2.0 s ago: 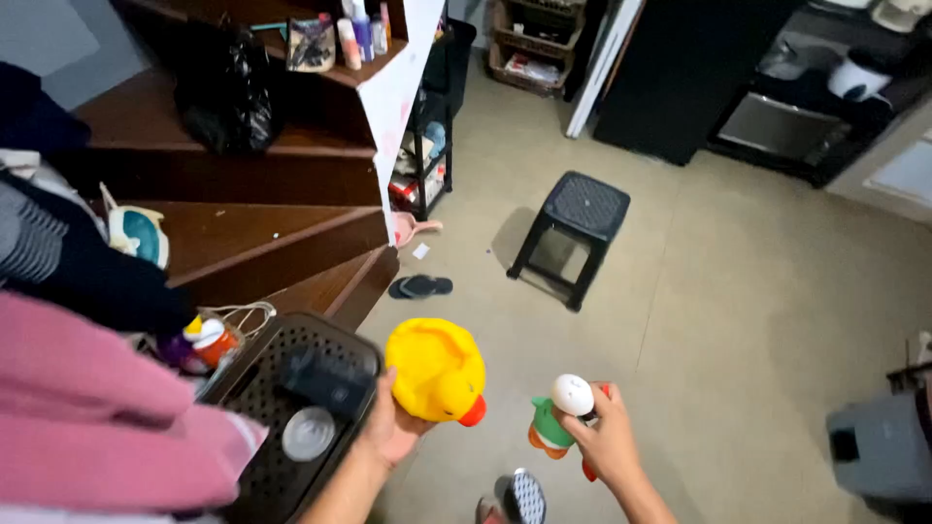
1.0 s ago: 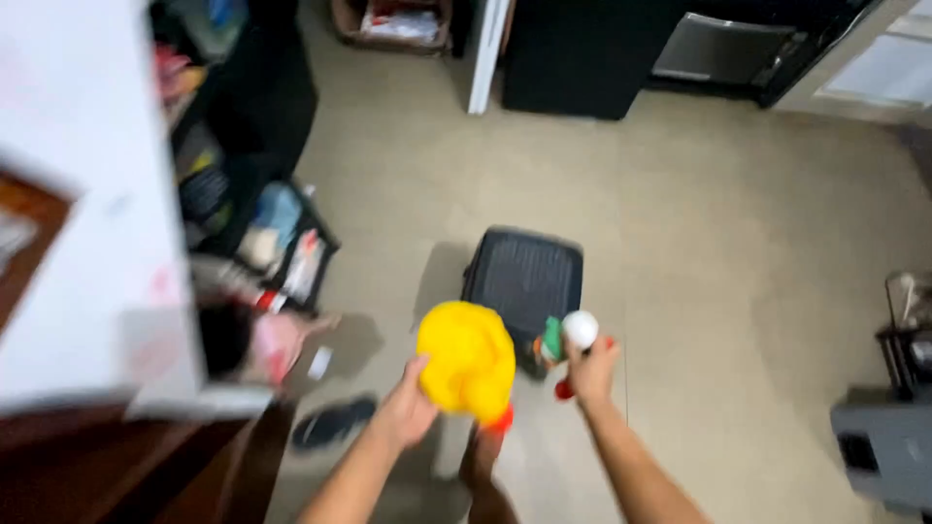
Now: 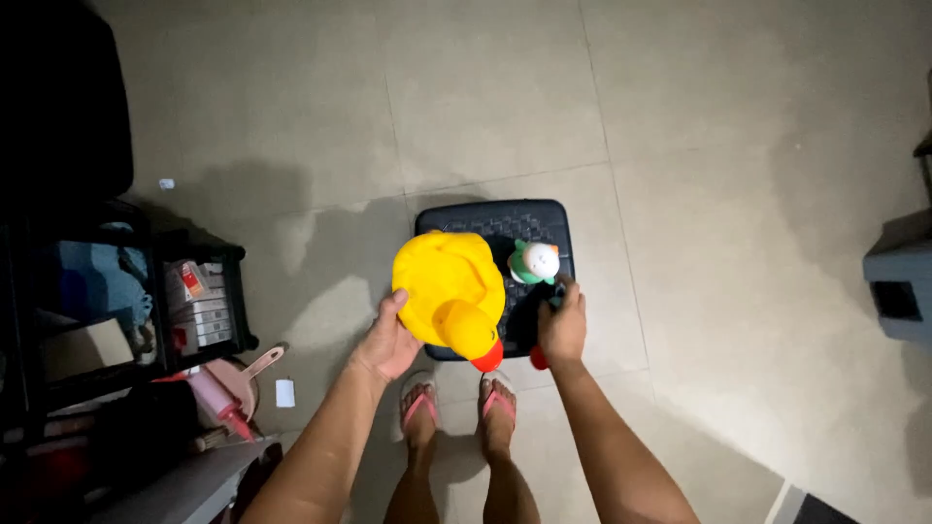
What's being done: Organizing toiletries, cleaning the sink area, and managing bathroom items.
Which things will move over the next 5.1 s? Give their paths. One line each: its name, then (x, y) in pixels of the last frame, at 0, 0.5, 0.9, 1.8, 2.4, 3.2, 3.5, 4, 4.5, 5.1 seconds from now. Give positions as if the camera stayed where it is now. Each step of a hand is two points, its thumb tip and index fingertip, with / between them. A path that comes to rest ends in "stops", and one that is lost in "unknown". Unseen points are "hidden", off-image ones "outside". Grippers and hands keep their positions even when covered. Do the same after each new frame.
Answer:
large yellow duck toy: (449, 294) (453, 297) (479, 311) (488, 328) (488, 328) hidden hidden hidden hidden hidden
red toy scoop: (540, 354) (557, 378) (524, 423) (578, 378) (546, 307) hidden hidden hidden hidden hidden
tiny green and blue toy: (556, 300) (529, 301) (529, 301) (529, 301) (529, 301) hidden hidden hidden hidden hidden
yellow toy watering can with blue handle: hidden hidden (449, 257) (478, 247) (481, 248) hidden hidden hidden hidden hidden
left hand: (403, 294)/(427, 282) (408, 294)/(431, 288) (431, 290)/(432, 277) (461, 234)/(448, 213) (421, 269)/(387, 238) outside outside outside outside outside
right hand: (544, 303)/(561, 275) (560, 308)/(578, 299) (499, 354)/(519, 312) (597, 317)/(594, 310) (581, 290)/(587, 281) outside outside outside outside outside

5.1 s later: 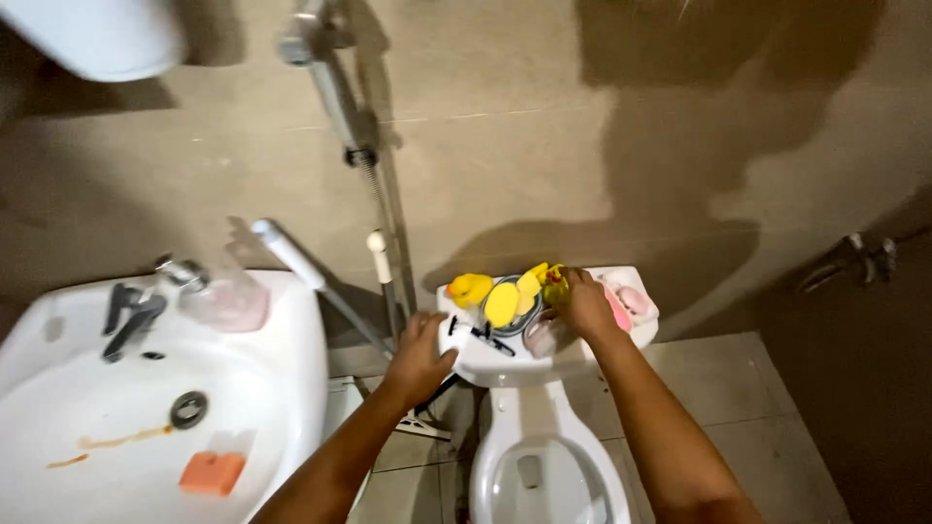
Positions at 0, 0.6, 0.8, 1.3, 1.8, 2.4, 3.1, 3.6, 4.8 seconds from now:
medium yellow rubber duck: (469, 290) (475, 287) (475, 288) (483, 273) (489, 264) (483, 271) (473, 285) (430, 310) outside
small dark yellow rubber toy: (556, 291) (556, 291) (556, 291) (556, 291) (556, 291) (550, 291) (525, 295) (459, 332) outside
small yellow rubber duck: (555, 272) (542, 263) (542, 263) (541, 262) (549, 261) (541, 266) (541, 266) (540, 271) outside
left hand: (453, 352)/(443, 314) (462, 302)/(463, 276) (465, 299)/(463, 275) (482, 281)/(472, 262) (489, 270)/(477, 247) (491, 276)/(473, 260) (460, 288)/(499, 273) (392, 302)/(442, 288) outside
right hand: (550, 304)/(561, 266) (549, 300)/(529, 265) (545, 299)/(525, 268) (545, 288)/(529, 268) (558, 280)/(549, 259) (548, 312)/(546, 276) (517, 310)/(534, 277) (536, 276)/(559, 277) outside

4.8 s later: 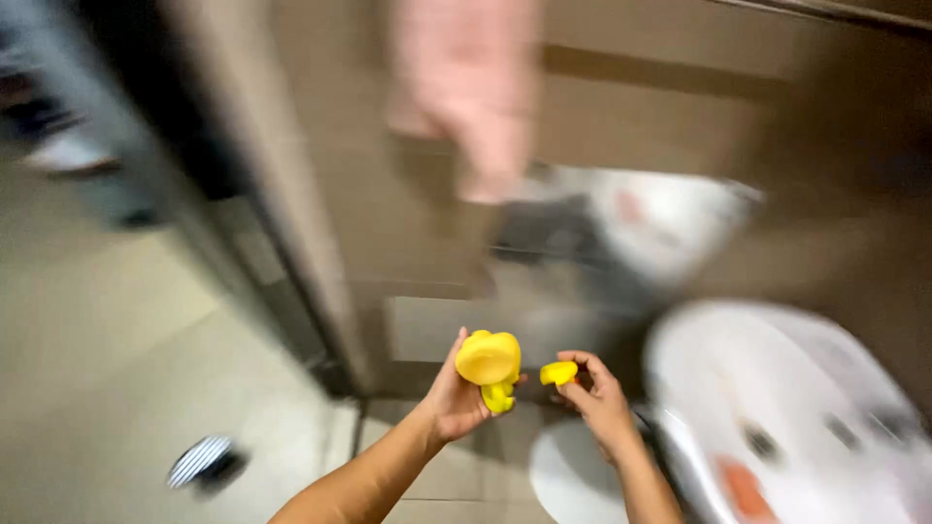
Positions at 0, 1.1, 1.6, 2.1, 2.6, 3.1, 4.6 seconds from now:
medium yellow rubber duck: (488, 357) outside outside hidden hidden hidden hidden
small dark yellow rubber toy: (498, 396) outside outside hidden hidden hidden hidden
small yellow rubber duck: (558, 373) hidden outside hidden hidden hidden hidden
left hand: (459, 330)/(508, 347) outside outside unknown
right hand: (562, 383)/(560, 357) outside outside unknown

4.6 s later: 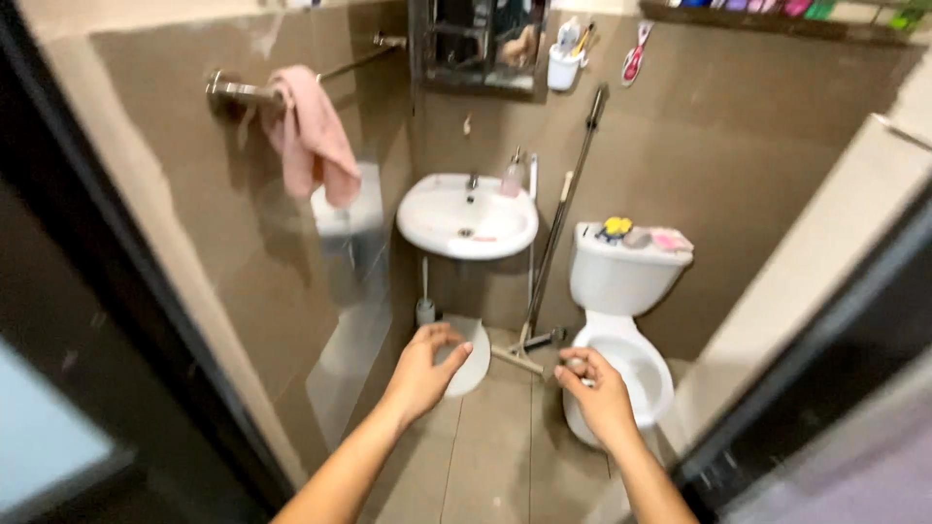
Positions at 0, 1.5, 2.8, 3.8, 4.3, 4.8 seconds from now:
left hand: (470, 352)/(459, 338) (572, 101)/(543, 74) (575, 66)/(543, 45) stops
right hand: (559, 374)/(561, 358) (585, 86)/(602, 71) (578, 45)/(572, 36) (570, 41)/(563, 28) (565, 40)/(567, 23) (561, 44)/(565, 27)

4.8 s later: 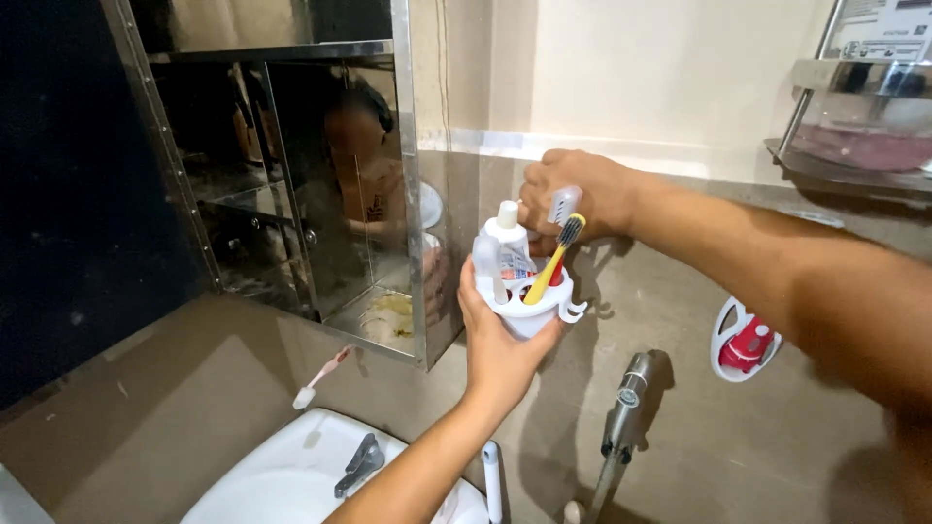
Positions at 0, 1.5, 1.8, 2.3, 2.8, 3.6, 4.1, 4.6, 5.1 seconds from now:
white toothbrush holder: (526, 301) (524, 306) (525, 320) (529, 321) (528, 321) (529, 305) (514, 314) (530, 320) (532, 322)
bunch of toothbrushes and toothpaste: (530, 250) (537, 255) (543, 257) (557, 251) (556, 246) (547, 261) (534, 262) (552, 260) (556, 269)
left hand: (559, 318)/(469, 257) (549, 319)/(493, 259) (545, 296)/(491, 223) (569, 300)/(533, 217) (562, 298)/(526, 217) (541, 333)/(485, 252) (485, 316)/(456, 238) (507, 239)/(517, 229) (541, 204)/(525, 222)
right hand: (534, 251)/(546, 213) (599, 281)/(600, 247) (595, 253)/(583, 228) (600, 246)/(585, 228) (595, 254)/(583, 231) (521, 326)/(565, 266) (543, 345)/(575, 267) (522, 330)/(566, 266) (527, 333)/(558, 270)

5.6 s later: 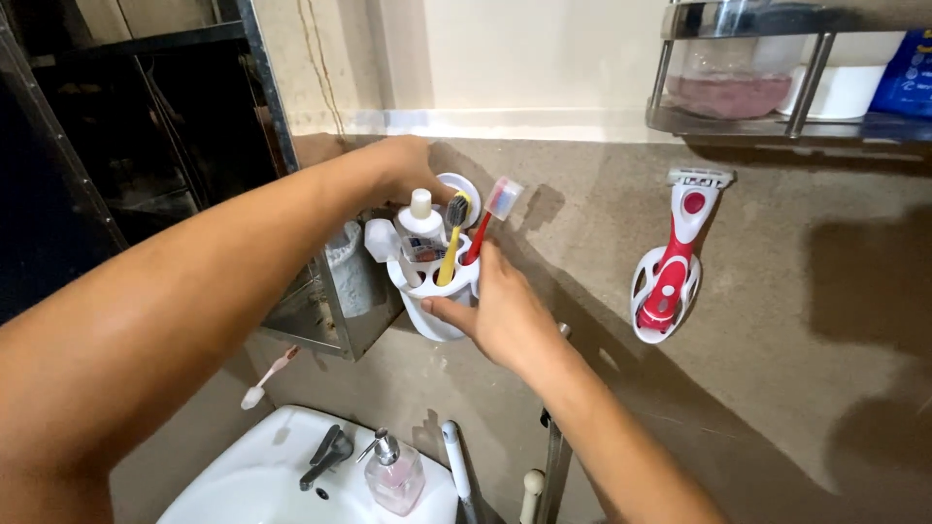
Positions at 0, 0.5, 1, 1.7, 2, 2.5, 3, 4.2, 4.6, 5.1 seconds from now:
white toothbrush holder: (437, 297) (434, 300) (434, 300) (435, 299) (436, 300) (428, 302) (426, 297) (426, 297) (426, 297) (479, 274)
bunch of toothbrushes and toothpaste: (443, 236) (438, 239) (438, 241) (439, 237) (436, 239) (433, 234) (458, 197) outside outside outside
left hand: (457, 209)/(414, 199) (456, 196)/(424, 208) (445, 206)/(409, 204) (445, 212)/(409, 196) (449, 206)/(412, 194) (374, 150)/(390, 165) (428, 206)/(422, 191) outside/(250, 512) outside outside
right hand: (426, 303)/(469, 242) (424, 303)/(467, 251) (425, 306)/(469, 254) (425, 305)/(470, 258) (423, 305)/(472, 256) (425, 295)/(471, 235) (445, 192)/(444, 180) (224, 511)/(247, 512) outside/(280, 514) (483, 301)/(493, 241)

